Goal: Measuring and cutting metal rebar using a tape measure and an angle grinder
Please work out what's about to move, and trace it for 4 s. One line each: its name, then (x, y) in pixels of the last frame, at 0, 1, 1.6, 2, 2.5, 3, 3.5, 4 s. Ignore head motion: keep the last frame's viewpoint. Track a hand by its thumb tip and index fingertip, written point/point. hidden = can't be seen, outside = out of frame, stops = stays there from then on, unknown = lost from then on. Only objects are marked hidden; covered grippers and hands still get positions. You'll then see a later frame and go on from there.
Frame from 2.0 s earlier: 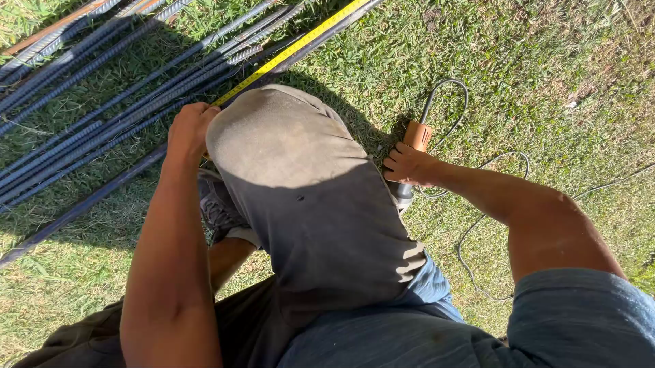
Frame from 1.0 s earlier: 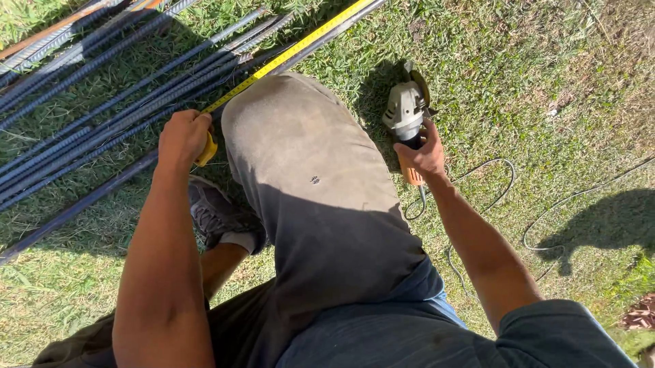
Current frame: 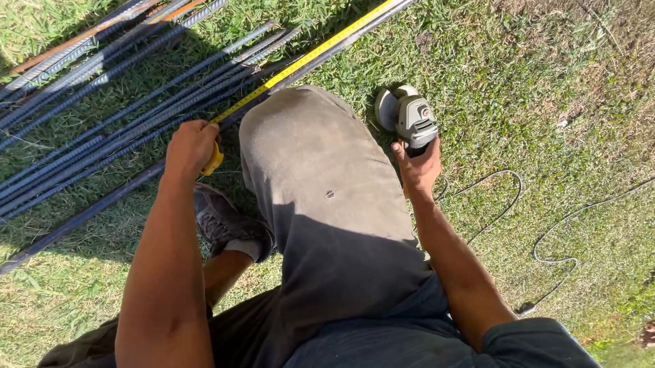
orange and black angle grinder: (414, 131) (434, 126) (433, 117) (428, 116) (428, 117) (442, 114) (411, 83) (404, 79)
right hand: (389, 144)/(428, 132) (428, 125)/(432, 121) (436, 105)/(427, 108) (438, 102)/(423, 106) (443, 110)/(432, 122) (457, 92)/(442, 111) (420, 68)/(411, 81) (412, 62)/(405, 76)

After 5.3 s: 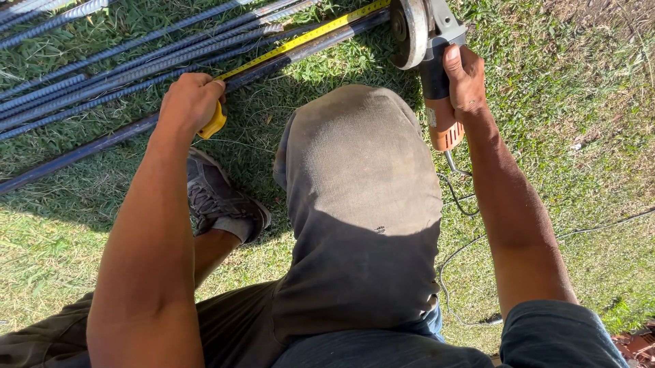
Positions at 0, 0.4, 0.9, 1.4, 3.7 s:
orange and black angle grinder: (436, 70) (446, 80) (454, 125) (462, 144) hidden
yellow tape measure: (213, 119) (212, 118) (236, 58) (111, 33) hidden
left hand: (219, 84)/(221, 104) (220, 84)/(222, 103) (256, 13)/(251, 10) (145, 25)/outside (345, 85)/(330, 56)
right hand: (448, 49)/(440, 65) (463, 64)/(457, 81) (477, 108)/(459, 126) (492, 128)/(471, 128) unknown

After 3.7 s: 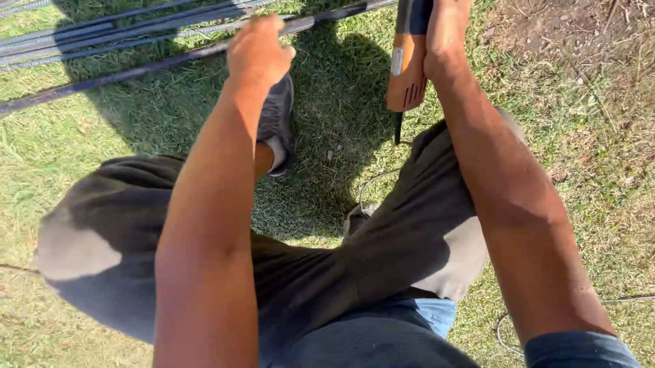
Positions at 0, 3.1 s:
long smooth dark metal bar: (220, 48) (288, 88)
left hand: (285, 47)/(276, 24) (347, 105)/(350, 106)

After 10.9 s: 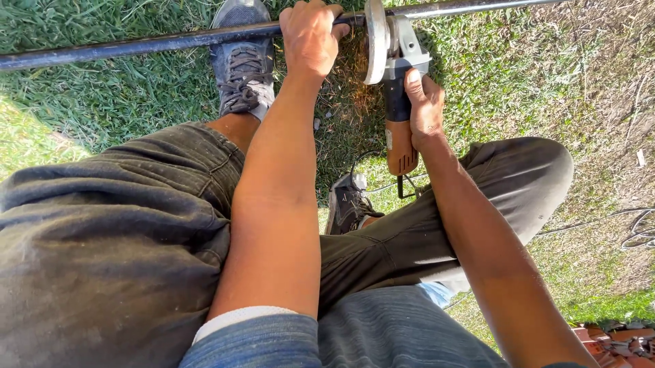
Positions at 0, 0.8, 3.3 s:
long smooth dark metal bar: (333, 20) (337, 20) (307, 16)
left hand: (346, 31)/(339, 18) (346, 28)/(339, 19) (334, 23)/outside

